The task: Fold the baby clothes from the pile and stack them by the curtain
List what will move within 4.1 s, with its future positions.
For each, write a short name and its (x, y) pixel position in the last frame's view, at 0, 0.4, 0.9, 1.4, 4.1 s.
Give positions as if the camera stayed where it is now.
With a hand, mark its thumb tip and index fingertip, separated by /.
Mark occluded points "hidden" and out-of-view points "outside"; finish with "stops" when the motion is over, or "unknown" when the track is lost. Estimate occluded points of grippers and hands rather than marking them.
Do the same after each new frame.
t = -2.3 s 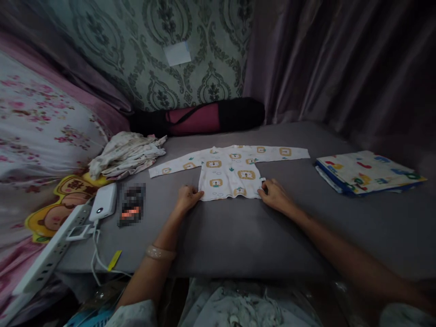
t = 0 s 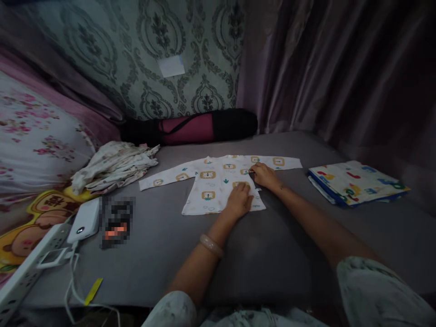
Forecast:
left hand: (252, 196)/(252, 189) (256, 198)/(252, 187) (283, 227)/(278, 206) (262, 204)/(268, 204) unknown
right hand: (256, 172)/(250, 170) (255, 170)/(251, 170) (233, 181)/(229, 174) (232, 176)/(232, 168) (253, 138)/(251, 137)

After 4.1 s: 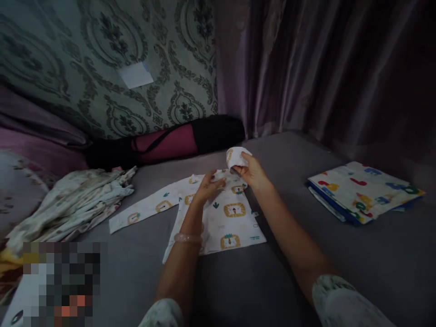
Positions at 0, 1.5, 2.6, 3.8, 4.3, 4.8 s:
right hand: (240, 152)/(238, 150) (222, 181)/(227, 171) (218, 180)/(225, 170) (188, 190)/(189, 182) stops

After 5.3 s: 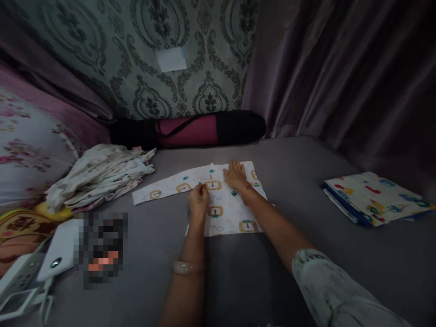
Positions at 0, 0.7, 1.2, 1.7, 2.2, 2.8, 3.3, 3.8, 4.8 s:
right hand: (223, 169)/(229, 161) (240, 166)/(247, 160) (207, 161)/(206, 157) (141, 198)/(134, 193) (148, 191)/(147, 191) (198, 131)/(193, 146) (235, 164)/(234, 159) (246, 167)/(244, 159) (222, 176)/(222, 167)

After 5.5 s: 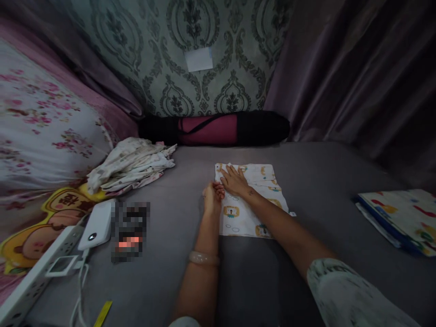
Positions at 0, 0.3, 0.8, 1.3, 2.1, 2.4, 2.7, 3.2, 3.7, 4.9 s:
left hand: (212, 182)/(218, 183) (210, 180)/(216, 181) (200, 180)/(207, 181) (205, 177)/(211, 180) (209, 176)/(215, 180) (210, 177)/(216, 181) (212, 176)/(216, 181) (225, 178)/(225, 181) (240, 198)/(237, 188) (203, 233)/(213, 228)
right hand: (221, 178)/(221, 169) (220, 177)/(220, 169) (210, 175)/(213, 167) (214, 175)/(214, 168) (234, 171)/(240, 164) (238, 169)/(243, 164) (243, 171)/(250, 165) (255, 172)/(262, 165) (254, 197)/(254, 184) (300, 236)/(284, 230)

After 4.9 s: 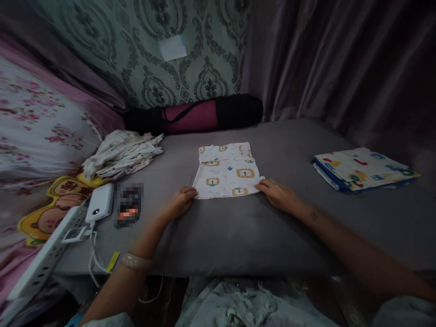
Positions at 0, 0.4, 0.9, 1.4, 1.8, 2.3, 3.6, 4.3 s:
white lion-print baby shirt: (227, 171) (227, 170) (227, 170) (228, 168) (230, 180) (227, 170) (227, 165) (227, 165)
left hand: (190, 199)/(199, 195) (193, 196)/(199, 196) (191, 196)/(198, 195) (191, 191)/(195, 193) (188, 207)/(192, 208) (192, 166)/(194, 168) (190, 158)/(193, 164) (203, 172)/(201, 171)
right hand: (266, 191)/(256, 189) (262, 188)/(257, 188) (267, 184)/(255, 182) (270, 184)/(258, 181) (281, 198)/(267, 197) (263, 161)/(259, 162) (250, 151)/(254, 152) (231, 161)/(233, 153)

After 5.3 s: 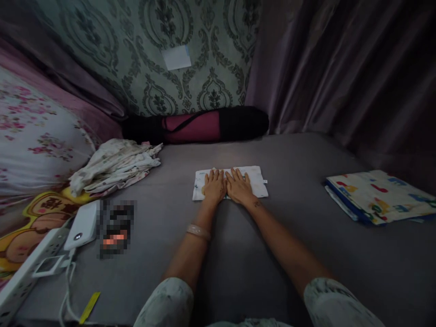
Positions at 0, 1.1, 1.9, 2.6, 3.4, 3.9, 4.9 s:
left hand: (226, 179)/(224, 171) (225, 178)/(219, 168) (219, 178)/(211, 170) (209, 178)/(200, 172) (219, 176)/(211, 169) (227, 180)/(223, 171) (217, 177)/(215, 170)
right hand: (227, 182)/(226, 172) (230, 179)/(229, 168) (236, 177)/(239, 168) (248, 175)/(255, 167) (237, 176)/(241, 167) (231, 179)/(233, 170) (234, 175)/(237, 167)

